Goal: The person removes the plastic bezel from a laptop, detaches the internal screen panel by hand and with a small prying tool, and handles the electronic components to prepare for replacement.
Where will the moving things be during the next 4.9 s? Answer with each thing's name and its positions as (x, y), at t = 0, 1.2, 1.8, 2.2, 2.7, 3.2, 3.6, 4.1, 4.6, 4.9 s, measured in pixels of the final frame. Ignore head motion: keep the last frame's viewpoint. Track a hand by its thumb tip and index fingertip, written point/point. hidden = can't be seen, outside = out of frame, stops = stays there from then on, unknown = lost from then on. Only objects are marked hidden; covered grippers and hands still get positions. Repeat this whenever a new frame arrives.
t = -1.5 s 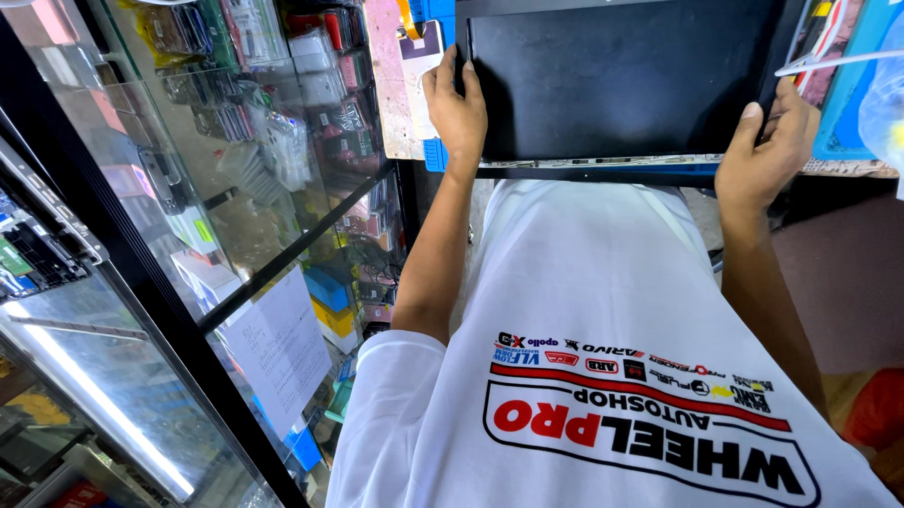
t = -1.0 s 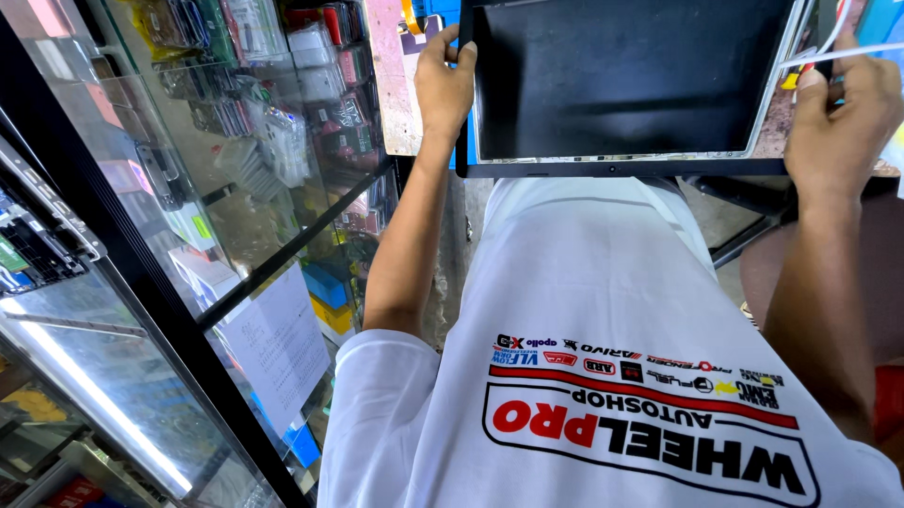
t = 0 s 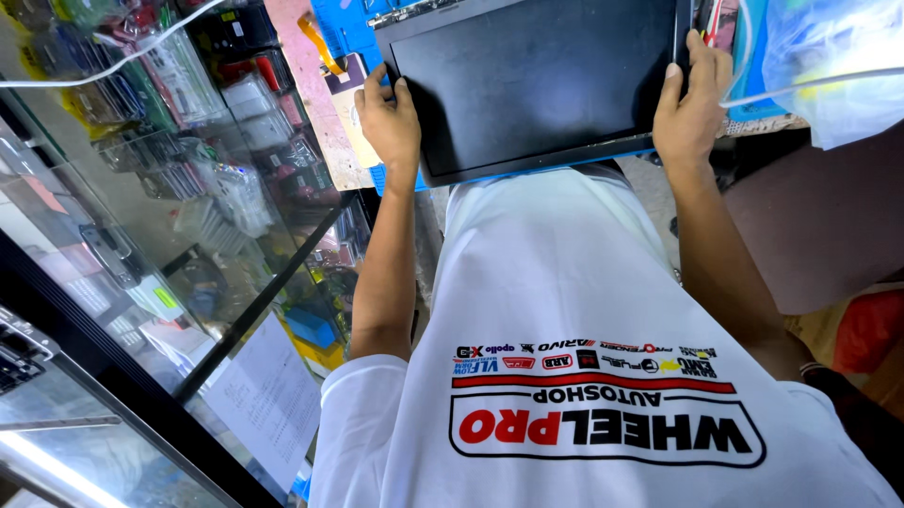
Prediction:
laptop display assembly: (537, 82) (539, 81) (541, 99) (538, 116) (550, 116) (565, 107) (577, 103) (577, 97) (576, 95) (566, 93)
black plastic screen bezel: (537, 85) (540, 80) (541, 98) (539, 114) (551, 114) (566, 105) (577, 101) (577, 95) (575, 93) (565, 91)
left hand: (400, 81)/(382, 66) (400, 92)/(382, 72) (424, 181)/(410, 166) (415, 189)/(416, 178) (483, 170)/(489, 172) (500, 170)/(506, 175) (540, 165)/(538, 165) (554, 157)/(546, 155) (583, 154)/(583, 157) (585, 150)/(586, 151)
right hand: (674, 69)/(695, 35) (672, 78)/(686, 34) (677, 138)/(685, 134) (679, 137)/(678, 136) (687, 125)/(682, 133) (555, 165)/(546, 172) (565, 162)/(557, 169) (581, 154)/(572, 160) (608, 148)/(600, 160) (612, 145)/(606, 155)

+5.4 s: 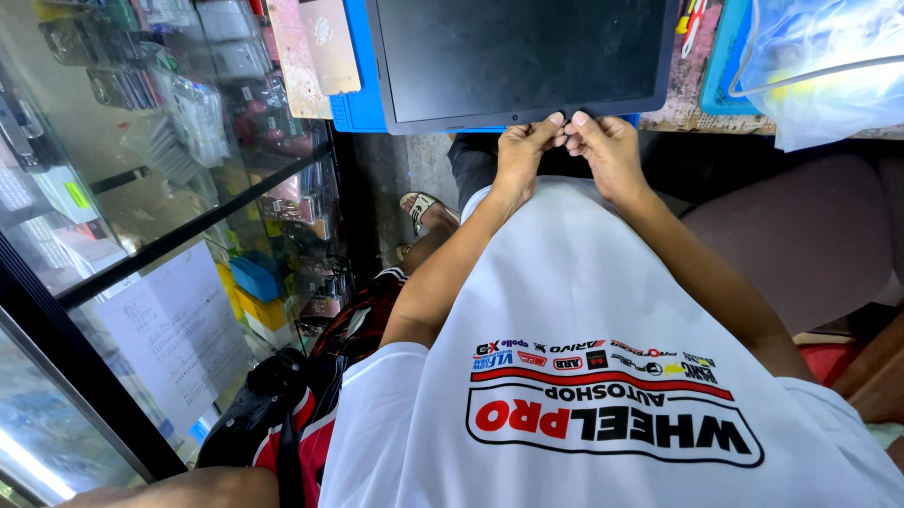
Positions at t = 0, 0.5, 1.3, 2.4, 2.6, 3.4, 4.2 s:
laptop display assembly: (520, 54) (508, 55) (501, 57) (494, 45) stops
black plastic screen bezel: (520, 54) (508, 55) (501, 57) (494, 45) stops
left hand: (557, 116)/(559, 121) (560, 116)/(561, 118) (569, 123)/(570, 128) (585, 121)/(589, 121) (584, 121)/(588, 122) (580, 127)/(589, 131) (589, 127)/(597, 132)
right hand: (581, 116)/(575, 126) (586, 117)/(579, 127) (608, 118)/(595, 127) (626, 99)/(620, 127) (626, 99)/(618, 125) (644, 39)/(634, 73) (641, 34)/(643, 68)

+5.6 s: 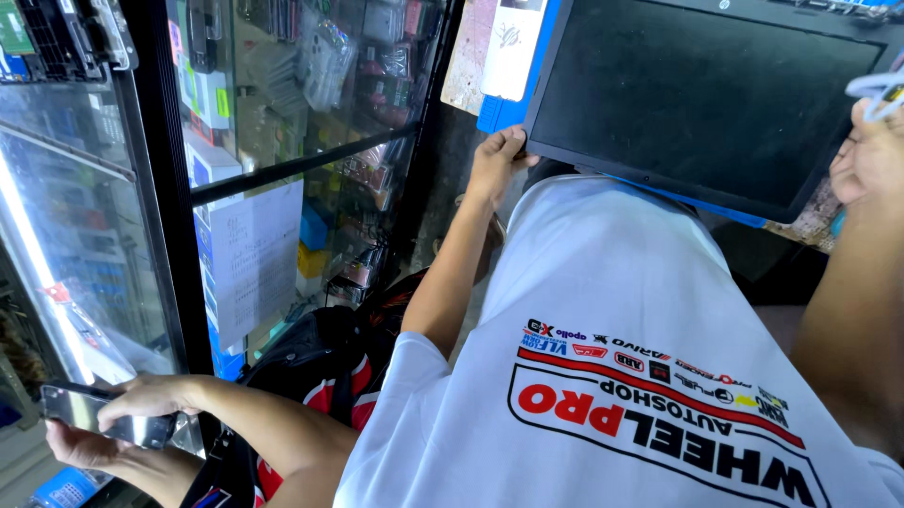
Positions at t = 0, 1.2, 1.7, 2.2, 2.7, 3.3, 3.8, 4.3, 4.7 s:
laptop display assembly: (699, 102) (713, 102) (714, 105) (715, 106) (721, 109) (723, 109) (722, 111) stops
black plastic screen bezel: (699, 102) (713, 102) (714, 105) (715, 106) (721, 109) (723, 109) (722, 111) stops
left hand: (520, 133)/(528, 132) (539, 117)/(543, 137) (541, 118)/(554, 121) (551, 101)/(564, 108) (560, 92)/(570, 97) (564, 80)/(569, 93) (566, 62)/(576, 74) (570, 57)/(578, 61) (571, 34)/(579, 42)
right hand: (864, 108)/(858, 101) (884, 111)/(877, 93) (884, 103)/(876, 92) (881, 118)/(872, 106) (894, 114)/(884, 95) (892, 110)/(890, 94) (891, 112)/(881, 99) (888, 120)/(878, 109) (884, 122)/(877, 117)

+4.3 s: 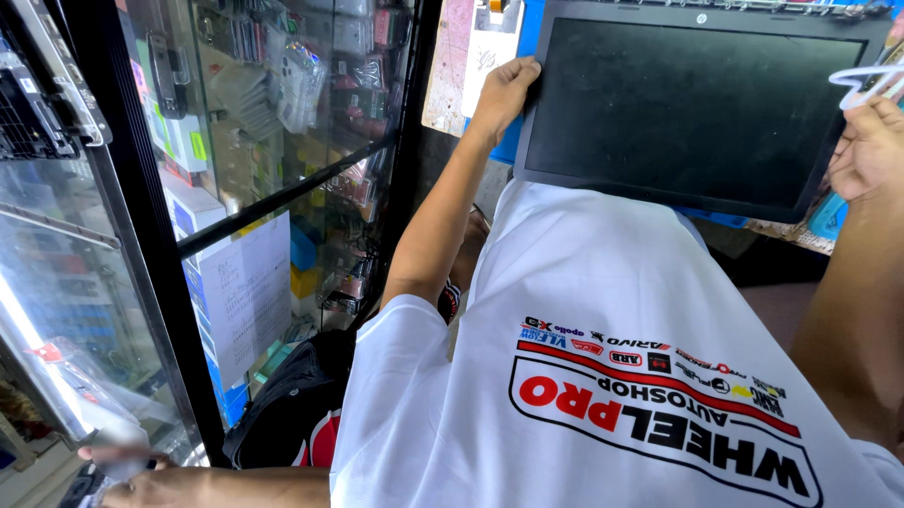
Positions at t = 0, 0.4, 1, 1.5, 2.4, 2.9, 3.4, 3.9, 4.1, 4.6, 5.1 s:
laptop display assembly: (692, 113) (689, 114) (688, 116) (687, 119) (683, 118) (682, 118) (703, 125) (769, 152) (775, 157) (794, 162) (803, 157)
black plastic screen bezel: (692, 113) (689, 114) (688, 116) (687, 119) (683, 118) (682, 118) (703, 125) (769, 152) (775, 157) (794, 162) (803, 157)
left hand: (537, 64)/(546, 66) (536, 41)/(545, 47) (545, 31)/(548, 46) (547, 25)/(551, 46) (559, 14)/(548, 35) (544, 1)/(554, 22) (539, 16)/(570, 43) (615, 43)/(639, 56) (626, 53)/(654, 59) (653, 80)/(701, 53) (678, 79)/(731, 47)
right hand: (853, 108)/(842, 97) (849, 110)/(842, 105) (864, 96)/(842, 93) (864, 72)/(839, 72) (861, 46)/(857, 35) (860, 40)/(840, 46) (854, 25)/(865, 33) (831, 42)/(816, 70) (829, 41)/(802, 77) (823, 46)/(790, 75) (813, 47)/(792, 78)

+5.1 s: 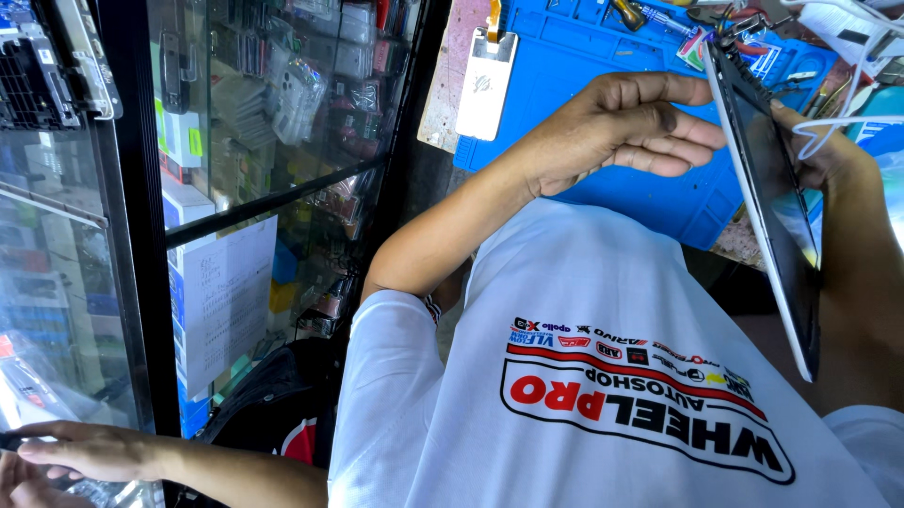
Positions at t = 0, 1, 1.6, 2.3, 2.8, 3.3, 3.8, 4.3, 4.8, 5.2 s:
laptop display assembly: (770, 198) (586, 95) (791, 110) (846, 137) (844, 145) (819, 142) (820, 144) (822, 143) (822, 144) (838, 129)
black plastic screen bezel: (770, 198) (586, 95) (791, 110) (842, 151) (839, 161) (816, 152) (818, 152) (820, 149) (821, 148) (836, 133)
left hand: (668, 115)/(712, 92) outside (830, 98)/(885, 61) (812, 172)/(818, 115) (811, 178)/(817, 127) (782, 162)/(786, 122) (783, 163)/(777, 128) (799, 154)/(815, 115) (803, 155)/(814, 121) (814, 148)/(828, 108)
right hand: (774, 107)/(756, 132) (708, 109)/(696, 108) (678, 141)/(667, 126) (871, 168)/outside (857, 174)/outside (842, 160)/(875, 124) (843, 164)/(870, 128) (835, 162)/(856, 129) (846, 160)/(856, 138) (880, 147)/(876, 118)

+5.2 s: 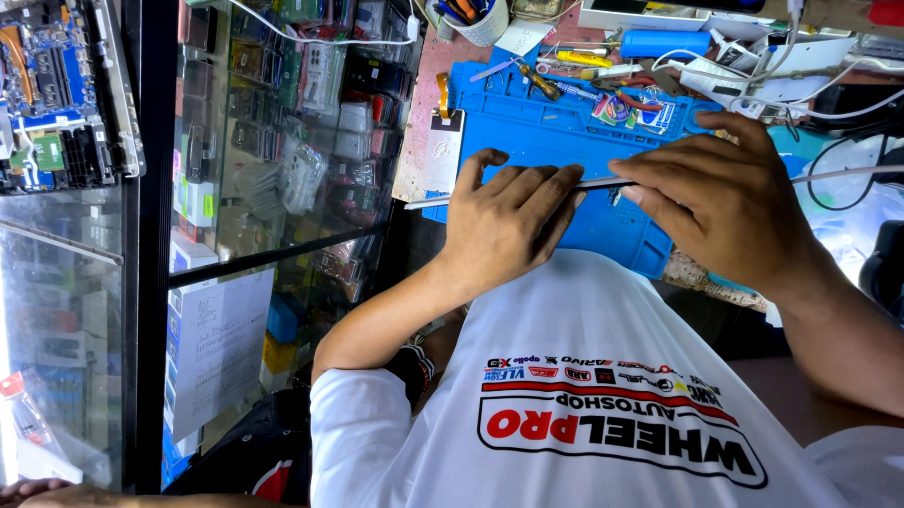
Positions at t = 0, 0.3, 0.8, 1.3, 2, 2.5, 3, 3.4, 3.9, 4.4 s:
laptop display assembly: (593, 183) (594, 177) (591, 154) (535, 130) (596, 199) (601, 203) (600, 202) (594, 205) (596, 197) (603, 197)
black plastic screen bezel: (593, 186) (594, 180) (591, 154) (535, 130) (596, 199) (601, 203) (600, 202) (594, 205) (596, 197) (603, 197)
left hand: (579, 197)/(575, 169) (576, 192)/(575, 167) (585, 154)/(566, 136) (489, 83)/(471, 72) (494, 154)/(491, 154) (500, 160)/(487, 162) (499, 155)/(485, 159) (499, 163)/(485, 165) (490, 195)/(478, 192) (485, 214)/(477, 192)
right hand: (629, 195)/(620, 175) (629, 182)/(622, 171) (650, 177)/(722, 96) (648, 175)/(713, 140) (699, 202)/(769, 175) (696, 202)/(732, 178) (711, 202)/(722, 187) (713, 198)/(724, 184) (682, 237)/(703, 221) (656, 264)/(700, 238)

